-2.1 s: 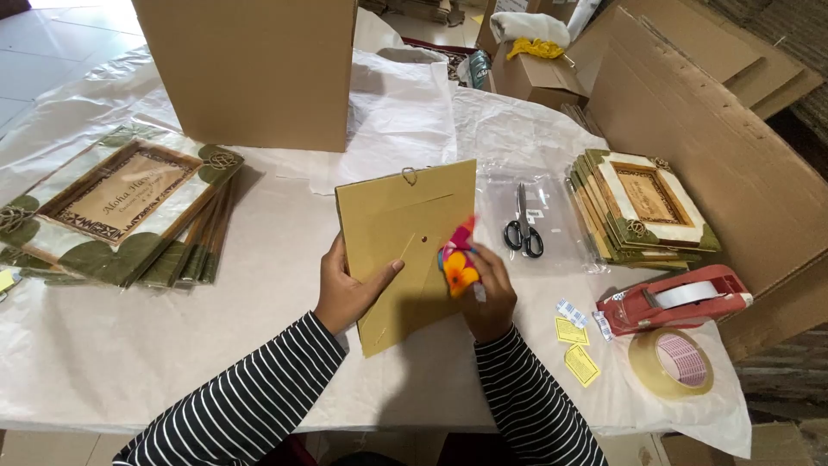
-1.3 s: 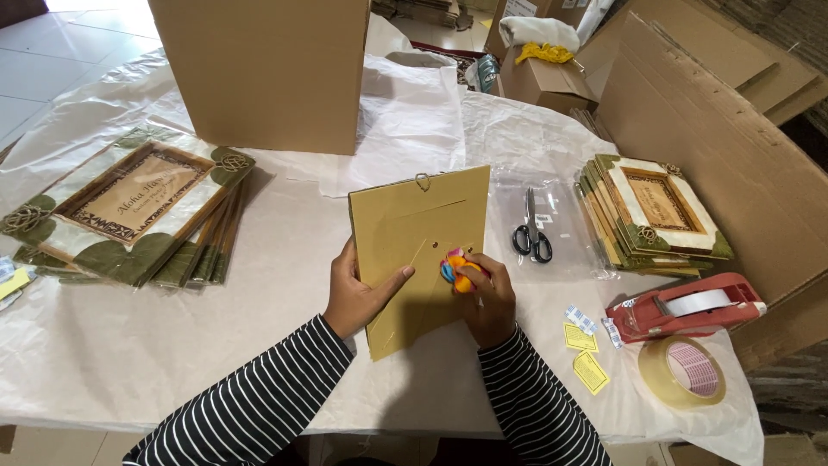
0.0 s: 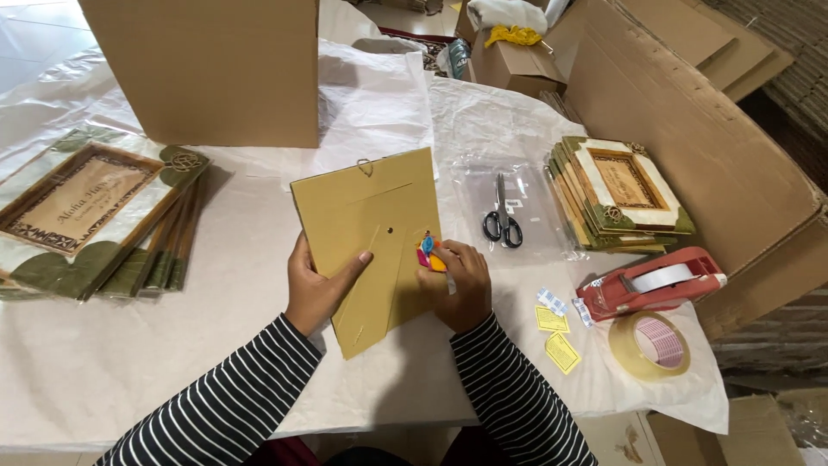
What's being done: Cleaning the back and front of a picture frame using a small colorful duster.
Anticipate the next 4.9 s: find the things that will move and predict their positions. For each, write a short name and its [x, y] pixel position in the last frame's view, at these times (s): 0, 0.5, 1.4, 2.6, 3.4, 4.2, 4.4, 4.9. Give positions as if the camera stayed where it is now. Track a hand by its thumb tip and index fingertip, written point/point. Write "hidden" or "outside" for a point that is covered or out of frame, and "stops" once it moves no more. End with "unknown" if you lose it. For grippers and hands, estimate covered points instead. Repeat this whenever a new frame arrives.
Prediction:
small colorful duster cloth: [430, 255] [422, 267] [409, 295] [422, 265] [406, 263] [376, 316] [378, 309] [410, 266]
left hand: [373, 253]/[340, 232] [374, 253]/[341, 232] [366, 245]/[337, 227] [367, 245]/[339, 229] [367, 242]/[339, 226] stops
right hand: [422, 268]/[433, 252] [414, 275]/[418, 268] [398, 302]/[408, 299] [416, 276]/[418, 264] [406, 283]/[392, 269] [379, 328]/[370, 333] [380, 318]/[371, 322] [414, 280]/[402, 274]

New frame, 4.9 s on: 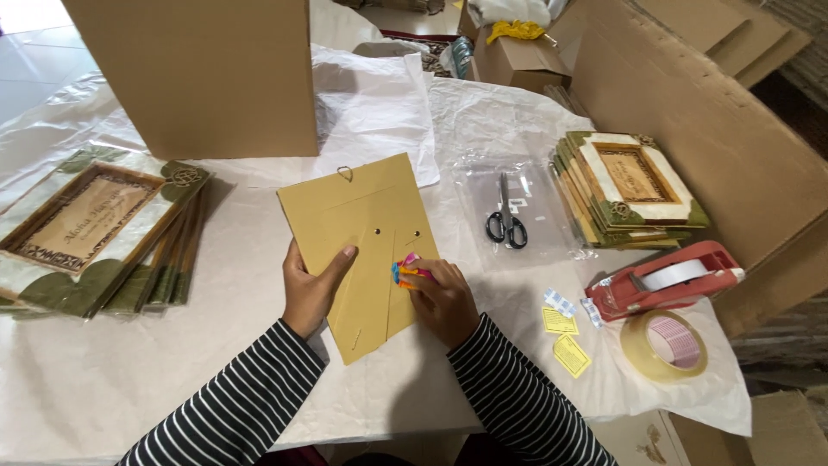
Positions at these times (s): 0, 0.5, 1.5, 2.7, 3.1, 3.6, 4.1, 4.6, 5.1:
small colorful duster cloth: [409, 271] [408, 277] [396, 336] [397, 328] [422, 284] [432, 285] [408, 312] [408, 308] [426, 285]
right hand: [413, 284]/[401, 279] [408, 292]/[398, 285] [394, 339]/[392, 340] [386, 333]/[392, 328] [413, 290]/[416, 284] [421, 283]/[430, 283] [391, 315]/[404, 312] [393, 307]/[406, 306] [416, 280]/[425, 282]

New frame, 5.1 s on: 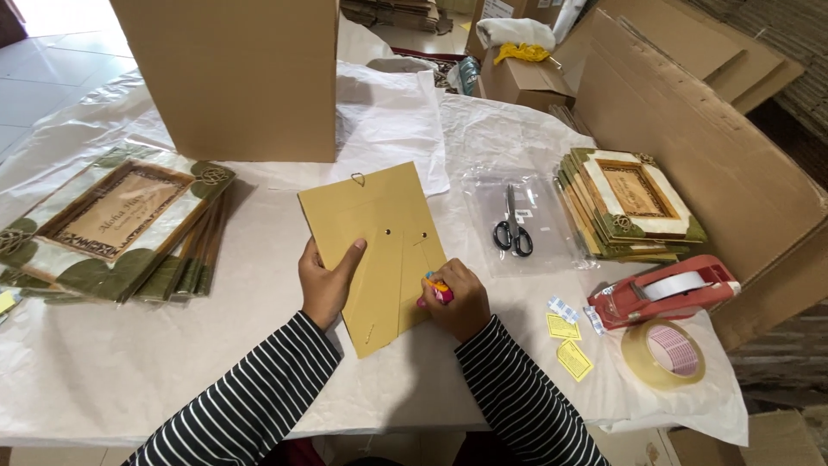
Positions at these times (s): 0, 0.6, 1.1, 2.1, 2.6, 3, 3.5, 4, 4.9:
small colorful duster cloth: [436, 287] [439, 282] [426, 301] [421, 308] [435, 293] [443, 283] [434, 272] [423, 271] [438, 263]
right hand: [427, 282]/[436, 285] [424, 282]/[432, 279] [410, 305]/[419, 299] [403, 308]/[411, 304] [422, 287]/[430, 285] [436, 277]/[441, 274] [428, 281]/[436, 274] [427, 278]/[413, 268] [440, 269]/[431, 264]

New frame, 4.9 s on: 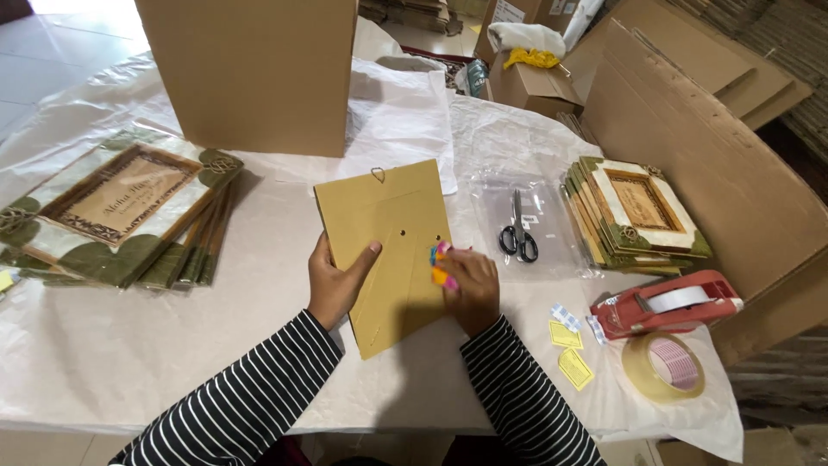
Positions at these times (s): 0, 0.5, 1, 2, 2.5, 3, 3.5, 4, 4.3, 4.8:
green and white picture frame with tan backing: [387, 254] [387, 254] [387, 254] [392, 262] [389, 266] [401, 267] [420, 273] [420, 277] stops
small colorful duster cloth: [444, 265] [431, 256] [466, 263] [439, 278] [425, 288] [433, 286] [443, 279] [421, 273] [434, 276] [411, 278]
left hand: [384, 243]/[360, 233] [383, 242]/[362, 233] [380, 241]/[362, 233] [324, 223]/[342, 209] [343, 251]/[349, 231] [325, 257]/[335, 250] [356, 272]/[351, 266] [378, 274]/[360, 275] [387, 281]/[371, 286] [383, 279]/[365, 288]
right hand: [446, 271]/[437, 266] [425, 286]/[424, 260] [449, 267]/[461, 261] [437, 300]/[436, 287] [403, 314]/[408, 282] [443, 291]/[424, 273] [437, 292]/[443, 284] [424, 303]/[409, 277] [438, 291]/[431, 280] [409, 312]/[406, 284]

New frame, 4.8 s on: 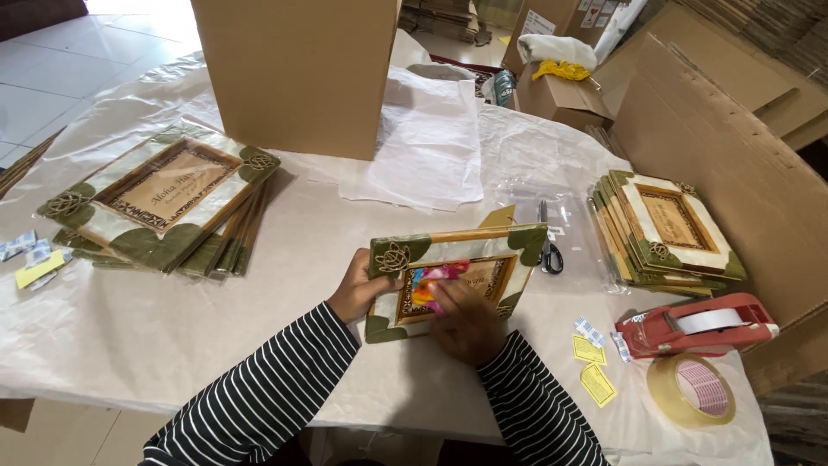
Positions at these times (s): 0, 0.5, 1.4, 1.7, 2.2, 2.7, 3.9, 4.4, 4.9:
small colorful duster cloth: [435, 282] [416, 302] [449, 275] [457, 279] [450, 296] [449, 302] [469, 274] [463, 291] [456, 298]
right hand: [430, 315]/[429, 287] [416, 330]/[412, 323] [442, 304]/[439, 287] [456, 299]/[451, 276] [438, 315]/[444, 287] [444, 316]/[441, 309] [475, 284]/[470, 277] [464, 300]/[462, 301] [457, 308]/[457, 309]

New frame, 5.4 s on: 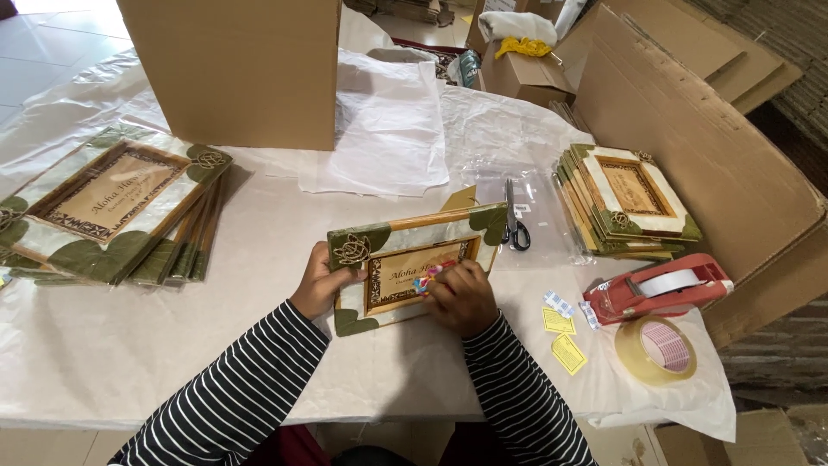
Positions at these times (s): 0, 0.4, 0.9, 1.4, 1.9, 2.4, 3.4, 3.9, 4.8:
small colorful duster cloth: [431, 277] [451, 263] [446, 268] [429, 289] [423, 289] [432, 271] [415, 271] [404, 297] [412, 270]
right hand: [432, 290]/[431, 288] [456, 265]/[449, 260] [453, 271]/[449, 265] [439, 289]/[439, 286] [426, 291]/[424, 282] [442, 274]/[436, 260] [415, 288]/[411, 268] [408, 306]/[406, 297] [410, 297]/[412, 268]

